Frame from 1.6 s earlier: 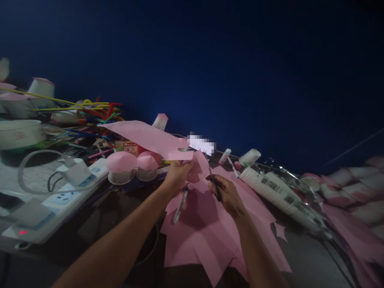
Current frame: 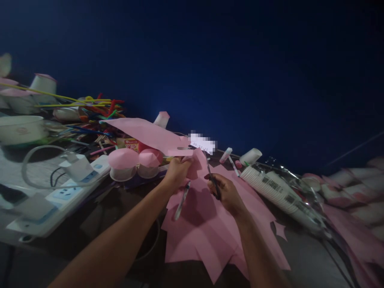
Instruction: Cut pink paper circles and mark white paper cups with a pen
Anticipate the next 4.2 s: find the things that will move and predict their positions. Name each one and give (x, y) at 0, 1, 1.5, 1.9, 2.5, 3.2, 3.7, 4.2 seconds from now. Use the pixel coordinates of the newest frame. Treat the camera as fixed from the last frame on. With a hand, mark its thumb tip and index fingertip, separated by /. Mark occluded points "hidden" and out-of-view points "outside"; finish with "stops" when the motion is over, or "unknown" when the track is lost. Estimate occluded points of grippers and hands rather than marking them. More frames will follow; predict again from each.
small round pink paper piece: (199, 163) (197, 162) (198, 164) (199, 166) (201, 172) (202, 172) (202, 175) (202, 178)
left hand: (194, 159)/(194, 159) (195, 157)/(193, 156) (195, 158)/(192, 155) (197, 160)/(194, 158) (198, 164)/(196, 163) (198, 165)/(195, 166) (199, 167)/(198, 167) (200, 173)/(195, 176)
right hand: (206, 182)/(205, 180) (207, 185)/(207, 181) (211, 188)/(210, 183) (212, 190)/(211, 185) (212, 186)/(210, 185) (212, 188)/(210, 186) (215, 192)/(213, 189) (214, 190)/(212, 190)

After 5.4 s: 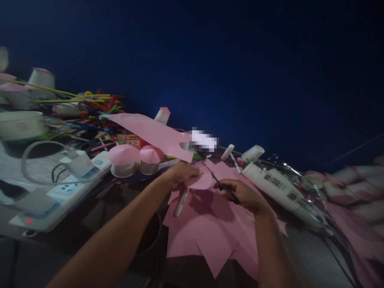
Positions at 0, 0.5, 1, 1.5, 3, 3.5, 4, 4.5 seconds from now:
black-handled scissors: (219, 184) (221, 186) (228, 173) (218, 172) (212, 173) (212, 174) (215, 172) (219, 171)
small round pink paper piece: hidden (203, 178) (203, 169) (200, 164) (199, 159) stops
right hand: (218, 192)/(215, 190) (221, 195)/(216, 191) (224, 171)/(219, 169) (214, 175)/(213, 174) (208, 174)/(209, 181) (207, 175)/(206, 176) (209, 173)/(209, 174) (213, 172)/(216, 163)

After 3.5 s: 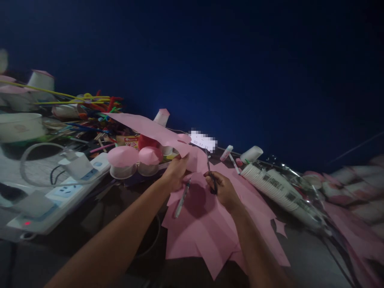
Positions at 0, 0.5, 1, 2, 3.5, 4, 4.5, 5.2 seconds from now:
black-handled scissors: (211, 175) (214, 173) (218, 172) (222, 170) (208, 173) (208, 174) (213, 172) (224, 169)
small round pink paper piece: (197, 160) (197, 160) (199, 161) (205, 173) (198, 158) (197, 158) (198, 160) (207, 170)
left hand: (193, 151)/(192, 154) (193, 151)/(193, 154) (194, 153)/(199, 155) (208, 173)/(206, 173) (198, 160)/(193, 160) (200, 159)/(195, 160) (200, 163)/(196, 163) (204, 166)/(201, 165)
right hand: (206, 176)/(205, 177) (208, 174)/(208, 175) (212, 173)/(215, 165) (215, 176)/(217, 167) (203, 176)/(201, 174) (204, 174)/(201, 173) (211, 171)/(208, 171) (215, 172)/(219, 166)

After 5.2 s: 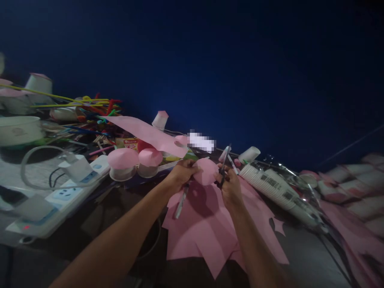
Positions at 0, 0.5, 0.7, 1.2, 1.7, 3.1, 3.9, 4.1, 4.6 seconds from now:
black-handled scissors: (223, 170) (218, 171) (214, 171) (209, 175) (209, 175) (210, 177) stops
small round pink paper piece: (206, 171) (203, 167) (199, 163) (197, 164) hidden (195, 163) stops
right hand: (214, 172)/(218, 166) (211, 173)/(215, 167) (211, 174)/(208, 171) (205, 176)/(204, 175) (206, 177)/(204, 175) (206, 180)/(204, 178) (207, 179)/(205, 178) (207, 179)/(205, 179) (209, 181)/(206, 180)

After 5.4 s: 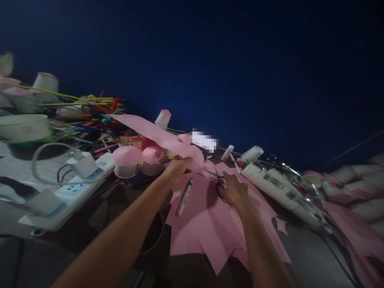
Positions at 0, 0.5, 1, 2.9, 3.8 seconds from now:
black-handled scissors: (218, 179) (214, 186) stops
small round pink paper piece: (193, 158) (199, 162) (199, 156) hidden hidden
white marker pen: (184, 198) (184, 198) (184, 198) (254, 170) (235, 170)
left hand: (194, 159)/(190, 156) (201, 164)/(197, 160) (196, 155)/(191, 156) (193, 161)/(192, 161) (236, 139)/(236, 142)
right hand: (221, 184)/(222, 171) (223, 184)/(219, 172) (197, 192)/(189, 193) (247, 168)/(249, 168) (226, 168)/(226, 167)

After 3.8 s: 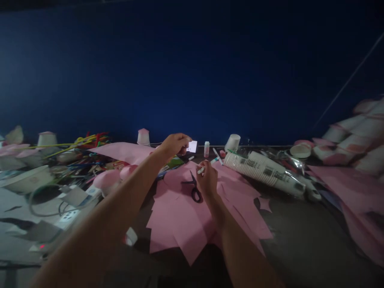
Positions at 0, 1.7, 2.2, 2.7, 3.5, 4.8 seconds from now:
white marker pen: (207, 166) hidden (208, 163) (209, 168) (197, 166) (193, 168)
white paper cup: (233, 143) (234, 139) (241, 127) (193, 153) (174, 171) (178, 174)
left hand: (190, 140)/(191, 142) (239, 137)/(238, 129) (242, 120)/(236, 113) (180, 142)/(185, 147) (168, 168)/(173, 164) (172, 174)/(177, 169)

